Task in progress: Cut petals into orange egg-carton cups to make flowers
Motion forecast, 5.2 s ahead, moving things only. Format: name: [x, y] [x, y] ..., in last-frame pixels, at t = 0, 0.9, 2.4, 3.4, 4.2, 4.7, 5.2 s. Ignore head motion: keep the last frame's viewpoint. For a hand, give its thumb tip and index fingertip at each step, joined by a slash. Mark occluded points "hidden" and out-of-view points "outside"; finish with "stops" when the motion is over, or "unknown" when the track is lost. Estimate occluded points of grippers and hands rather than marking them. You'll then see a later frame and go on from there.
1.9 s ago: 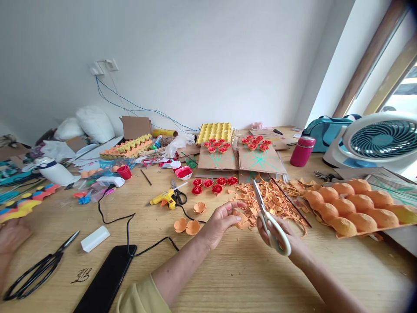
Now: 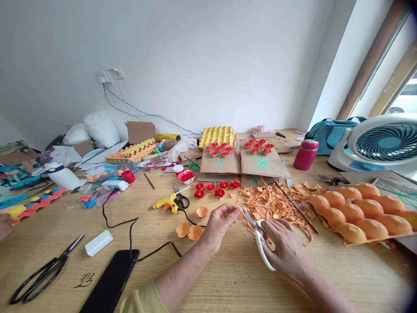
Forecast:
white-handled scissors: [258, 231] [258, 233] [261, 237] [260, 240] [259, 233] [268, 223] [272, 219]
orange egg-carton cup: [239, 213] [241, 219] [241, 224] [237, 219] [243, 220] [244, 223] [250, 234]
left hand: [242, 212]/[240, 212] [248, 219]/[249, 220] [252, 222]/[254, 223] [248, 226]/[253, 227] [248, 223]/[246, 219] [246, 225]/[241, 225] [248, 228]/[246, 227]
right hand: [258, 238]/[261, 239] [256, 239]/[260, 236] [262, 248]/[266, 245] [261, 250]/[264, 245] [258, 239]/[266, 246] [261, 231]/[265, 237] [261, 233]/[260, 223]

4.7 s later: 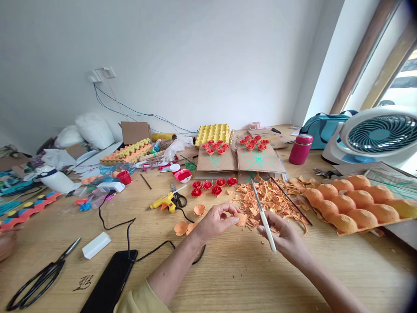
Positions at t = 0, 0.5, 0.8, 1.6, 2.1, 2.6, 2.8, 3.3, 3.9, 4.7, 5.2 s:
white-handled scissors: [263, 217] [267, 214] [266, 214] [262, 223] [262, 221] [266, 215] [264, 216] [266, 215] [254, 232] [256, 235] [258, 236]
orange egg-carton cup: [240, 219] [246, 229] [247, 229] [239, 219] [241, 219] [244, 225] [244, 225] [246, 220] [232, 207] stops
left hand: [242, 221]/[237, 221] [244, 223]/[242, 223] [245, 223]/[245, 222] [240, 220]/[241, 208] [249, 228]/[245, 210] [253, 234]/[249, 217] [253, 234]/[248, 215] [254, 230]/[247, 213] [239, 213]/[231, 197] [244, 215]/[234, 200] [244, 215]/[234, 200]
right hand: [256, 226]/[261, 231] [257, 228]/[256, 218] [256, 228]/[254, 219] [255, 230]/[256, 233] [253, 232]/[254, 231] [255, 228]/[254, 220] [254, 231]/[254, 224] [252, 225]/[255, 220] [248, 237]/[250, 243] [251, 241]/[249, 244] [253, 243]/[252, 248]

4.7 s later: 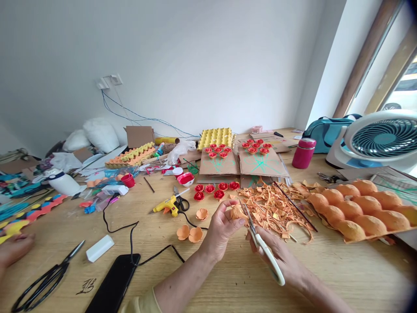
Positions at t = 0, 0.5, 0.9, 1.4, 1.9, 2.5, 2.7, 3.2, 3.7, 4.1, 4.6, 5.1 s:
white-handled scissors: [259, 240] [261, 241] [263, 233] [275, 217] [276, 223] [261, 234] [262, 236] [260, 233] [257, 237] stops
orange egg-carton cup: [237, 213] [237, 213] [238, 213] [251, 226] [252, 224] [231, 205] [232, 206] [236, 209] [236, 211] [240, 215] stops
left hand: [247, 220]/[237, 204] [247, 220]/[237, 205] [248, 220]/[239, 204] [258, 238]/[253, 218] [255, 232]/[248, 215] [231, 209]/[225, 196] [233, 211]/[228, 198] [236, 213]/[230, 200] [239, 215]/[234, 204] [242, 218]/[236, 208] stops
right hand: [254, 247]/[252, 250] [257, 249]/[256, 253] [256, 238]/[257, 247] [261, 230]/[261, 222] [256, 235]/[261, 226] [264, 231]/[253, 252] [267, 230]/[255, 255] [260, 236]/[252, 247] [252, 242]/[253, 249] [253, 244]/[253, 251] [255, 246]/[252, 250] [255, 244]/[255, 251]

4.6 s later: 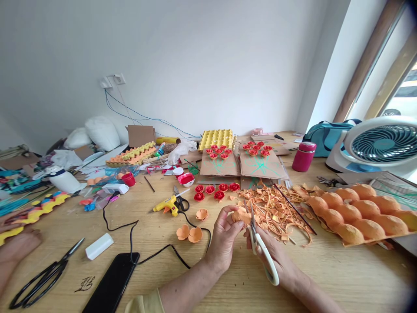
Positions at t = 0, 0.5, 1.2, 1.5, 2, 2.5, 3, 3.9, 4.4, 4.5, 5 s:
white-handled scissors: [259, 241] [259, 241] [260, 241] [259, 242] [258, 242] [262, 232] [275, 221] [258, 232] stops
orange egg-carton cup: [242, 217] [241, 217] [239, 213] [238, 212] [237, 211] [241, 215] [252, 229] [238, 217] [239, 219] [240, 219] [242, 222]
left hand: [244, 221]/[238, 211] [245, 221]/[238, 211] [242, 218]/[236, 208] [240, 216]/[234, 206] [239, 215]/[233, 205] [242, 219]/[238, 208] [251, 226]/[242, 226] [238, 215]/[237, 212] [243, 218]/[244, 217] [244, 219]/[245, 218] [247, 221]/[248, 220]
right hand: [255, 247]/[251, 251] [255, 245]/[255, 252] [256, 247]/[259, 256] [255, 247]/[258, 257] [254, 248]/[258, 258] [255, 237]/[255, 243] [260, 233]/[263, 228] [257, 239]/[264, 241] [257, 241]/[260, 238] [257, 241]/[259, 238] [256, 244]/[259, 241]

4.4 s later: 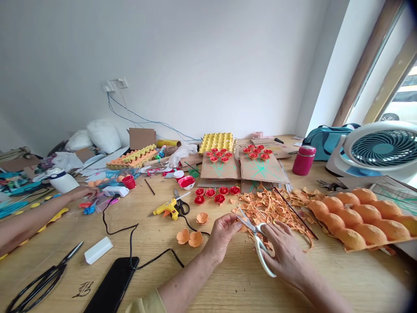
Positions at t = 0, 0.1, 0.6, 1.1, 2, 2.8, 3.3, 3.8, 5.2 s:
white-handled scissors: [257, 237] [258, 237] [259, 240] [259, 242] [261, 244] [259, 237] [269, 222] [273, 222] [258, 242]
orange egg-carton cup: [240, 223] [241, 223] [243, 226] [245, 228] [238, 224] [241, 225] [250, 242] [251, 236] [238, 215]
left hand: [244, 222]/[245, 221] [245, 223]/[246, 222] [248, 225]/[249, 224] [249, 226]/[252, 228] [245, 227]/[249, 228] [244, 226]/[248, 223] [252, 244]/[254, 230] [259, 256]/[257, 221] [241, 221]/[234, 208]
right hand: [258, 246]/[261, 242] [258, 246]/[260, 243] [257, 249]/[261, 246] [258, 252]/[263, 252] [260, 253]/[269, 258] [258, 241]/[268, 252] [259, 237]/[259, 223] [260, 238]/[261, 228] [252, 247]/[254, 252]

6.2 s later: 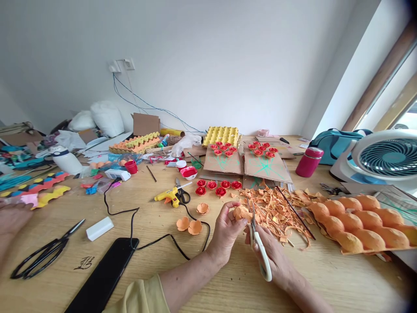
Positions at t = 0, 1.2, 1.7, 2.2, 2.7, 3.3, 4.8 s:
white-handled scissors: [257, 238] [259, 239] [258, 238] [264, 227] [282, 222] [270, 223] [261, 232]
orange egg-carton cup: [242, 214] [243, 211] [239, 207] [244, 212] [253, 221] [249, 230] [239, 211]
left hand: [250, 219]/[240, 206] [248, 217]/[240, 204] [245, 214]/[238, 202] [248, 217]/[241, 203] [258, 230]/[251, 213] [258, 234]/[256, 220] [242, 212]/[240, 211]
right hand: [252, 243]/[250, 249] [254, 242]/[255, 252] [253, 243]/[256, 251] [255, 234]/[255, 236] [263, 230]/[266, 222] [256, 236]/[258, 228] [257, 238]/[264, 244]

